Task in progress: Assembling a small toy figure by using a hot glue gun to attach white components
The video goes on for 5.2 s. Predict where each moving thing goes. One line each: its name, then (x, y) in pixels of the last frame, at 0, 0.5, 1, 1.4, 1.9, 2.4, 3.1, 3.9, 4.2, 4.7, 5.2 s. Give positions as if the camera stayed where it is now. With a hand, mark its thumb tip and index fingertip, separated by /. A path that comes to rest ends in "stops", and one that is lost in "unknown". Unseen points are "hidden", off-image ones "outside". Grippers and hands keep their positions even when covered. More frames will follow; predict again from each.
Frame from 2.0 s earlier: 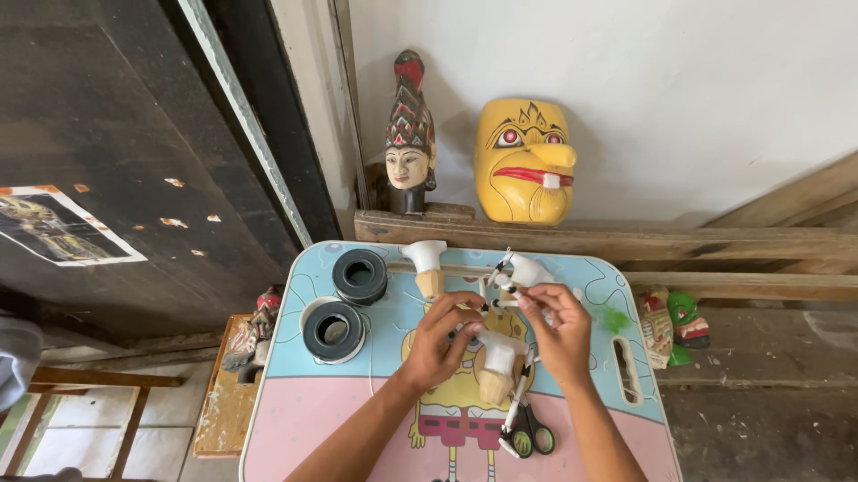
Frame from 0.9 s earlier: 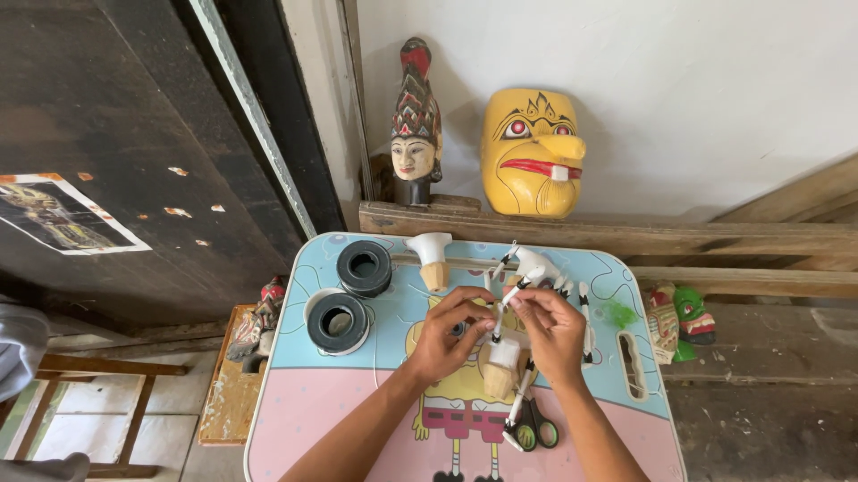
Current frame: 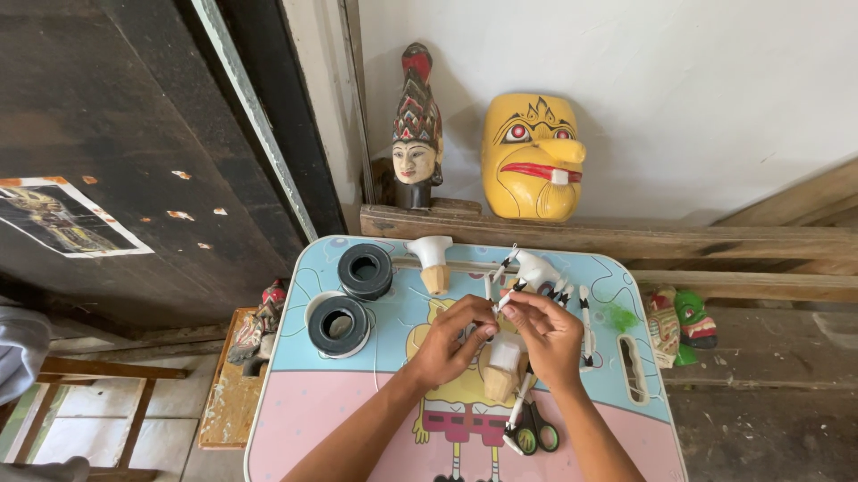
white jointed puppet arm: (505, 300) (514, 299) (515, 295) (549, 294) (535, 354) (531, 371) stops
white jointed puppet arm: hidden hidden hidden (547, 309) (547, 309) (547, 309) (556, 305) (540, 299) (530, 298) (541, 294) (543, 290)
right hand: (508, 311)/(510, 298) (514, 304)/(519, 293) (526, 298)/(536, 289) (550, 302)/(560, 293) (540, 344)/(544, 340) (574, 311)/(581, 307) (566, 316)/(567, 304) (544, 304)/(537, 294) (532, 304)/(525, 293) (540, 296)/(536, 285) (550, 290)/(551, 282)

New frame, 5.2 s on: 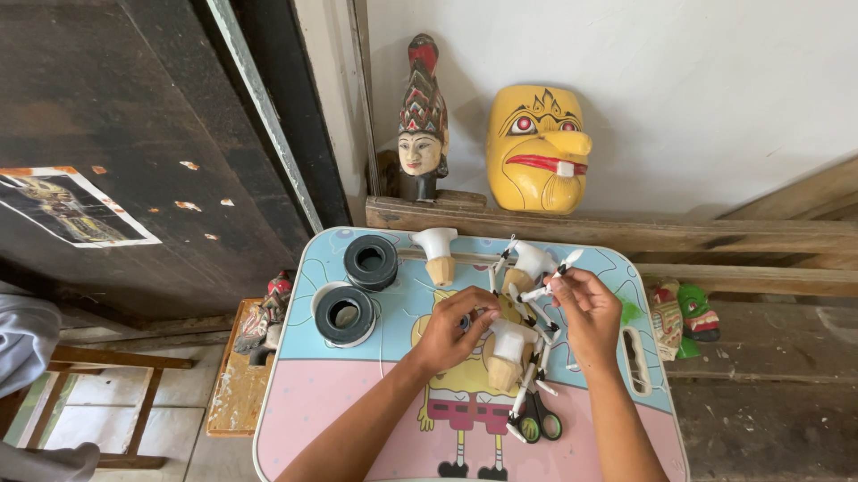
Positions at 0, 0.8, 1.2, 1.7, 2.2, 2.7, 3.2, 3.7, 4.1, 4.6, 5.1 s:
white jointed puppet arm: (550, 281) (546, 311) (544, 314) (544, 314) (544, 314) hidden hidden hidden hidden hidden hidden
white jointed puppet arm: (579, 341) (579, 341) (579, 341) (571, 326) (564, 291) (520, 292) (511, 297) (500, 295) (498, 298) (484, 286) (478, 294)
left hand: (496, 311)/(501, 310) (496, 311)/(500, 309) (496, 310)/(500, 308) (496, 310)/(500, 307) (496, 311)/(500, 308) (501, 314)/(504, 316) (499, 315)/(500, 313) (496, 312)/(497, 308) (496, 310)/(495, 308) (471, 289)/(467, 291) (475, 294)/(473, 295)
right hand: (555, 282)/(557, 274) (550, 298)/(551, 293) (588, 294)/(584, 289) (563, 311)/(574, 304) (571, 289)/(577, 279) (521, 300)/(533, 299) (503, 309)/(515, 311) (500, 314)/(500, 305) (502, 310)/(496, 306) (497, 320)/(489, 318) (504, 306)/(499, 305)

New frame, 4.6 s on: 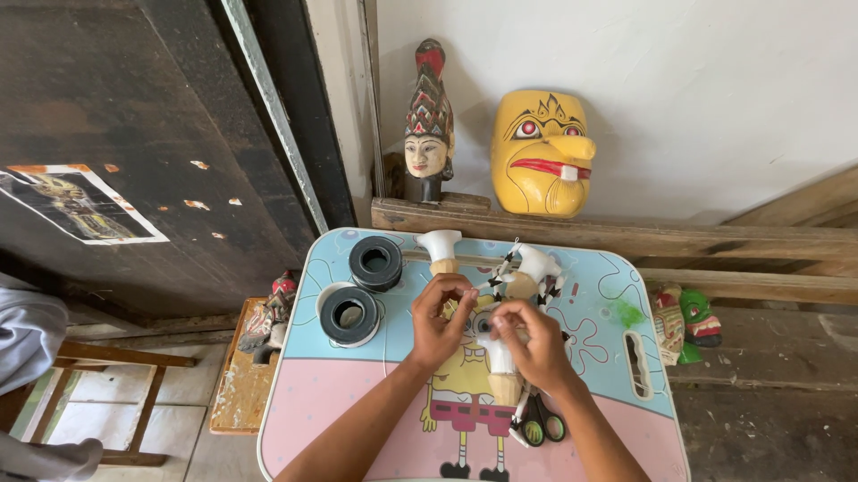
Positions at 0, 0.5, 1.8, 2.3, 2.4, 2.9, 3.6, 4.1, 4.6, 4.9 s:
white jointed puppet arm: (493, 283) (491, 289) (492, 303) (473, 301) (474, 302) (470, 303) (472, 307) (478, 306) (480, 297) (503, 295)
left hand: (475, 290)/(472, 292) (479, 295)/(477, 296) (490, 305)/(492, 303) (495, 320)/(490, 303) (500, 319)/(496, 308) (492, 306)/(493, 304) (497, 310)/(496, 308) (496, 310)/(497, 308) (471, 303)/(484, 306) (492, 308)/(498, 317)
right hand: (500, 321)/(493, 320) (507, 307)/(502, 306) (517, 296)/(511, 297) (511, 304)/(505, 305) (510, 304)/(505, 305) (502, 308)/(496, 306) (499, 315)/(500, 293) (504, 310)/(499, 307) (509, 307)/(504, 305) (519, 305)/(517, 303)

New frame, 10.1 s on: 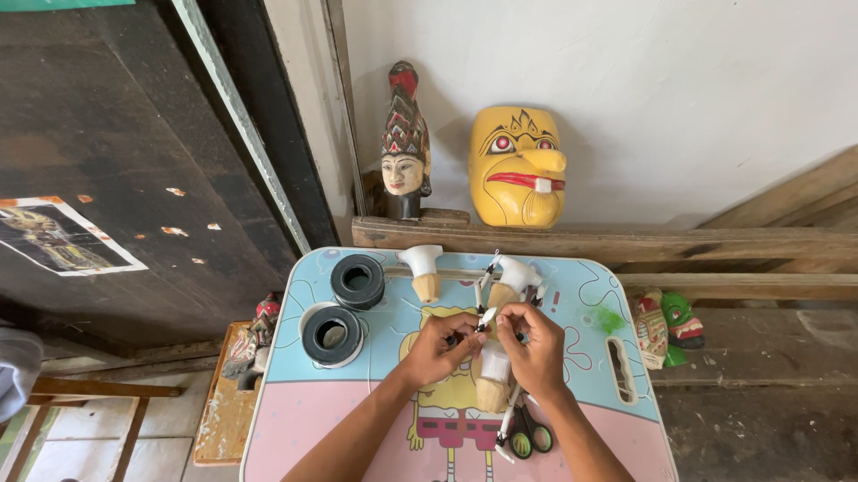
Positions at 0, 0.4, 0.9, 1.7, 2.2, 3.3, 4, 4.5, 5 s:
left hand: (487, 336)/(482, 345) (486, 334)/(482, 343) (485, 333)/(483, 340) (486, 336)/(484, 341) (487, 338)/(484, 345) (486, 337)/(491, 328) stops
right hand: (501, 318)/(501, 323) (499, 318)/(497, 320) (498, 317)/(497, 317) (501, 318)/(500, 322) (501, 317)/(499, 320) (495, 319)/(494, 321) (497, 319)/(497, 322) (494, 318)/(490, 310) (492, 322)/(497, 314)

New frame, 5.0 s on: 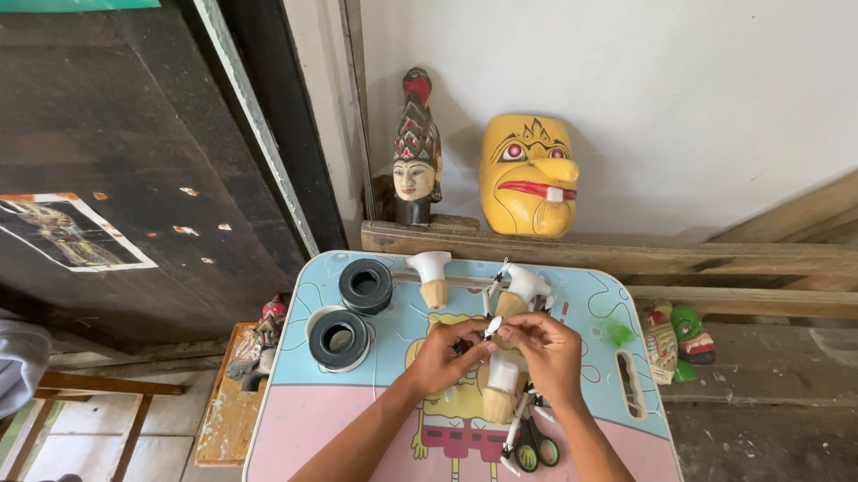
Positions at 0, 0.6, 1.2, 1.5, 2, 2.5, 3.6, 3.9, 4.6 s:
white jointed puppet arm: (491, 329) (491, 330) (475, 357) (471, 362) (471, 377) (475, 386) (453, 420) (471, 349) (454, 383)
left hand: (496, 346)/(498, 336) (495, 346)/(500, 333) (487, 336)/(495, 321) (479, 322)/(484, 325) (442, 299)/(447, 301) (444, 301)/(451, 304) (498, 341)/(490, 340) (495, 341)/(490, 339) (478, 327)/(471, 356)
right hand: (501, 332)/(506, 324) (500, 334)/(501, 322) (494, 339)/(497, 311) (488, 338)/(491, 316) (478, 346)/(472, 333) (485, 352)/(472, 342) (489, 318)/(482, 318) (499, 314)/(493, 315) (470, 334)/(466, 340)

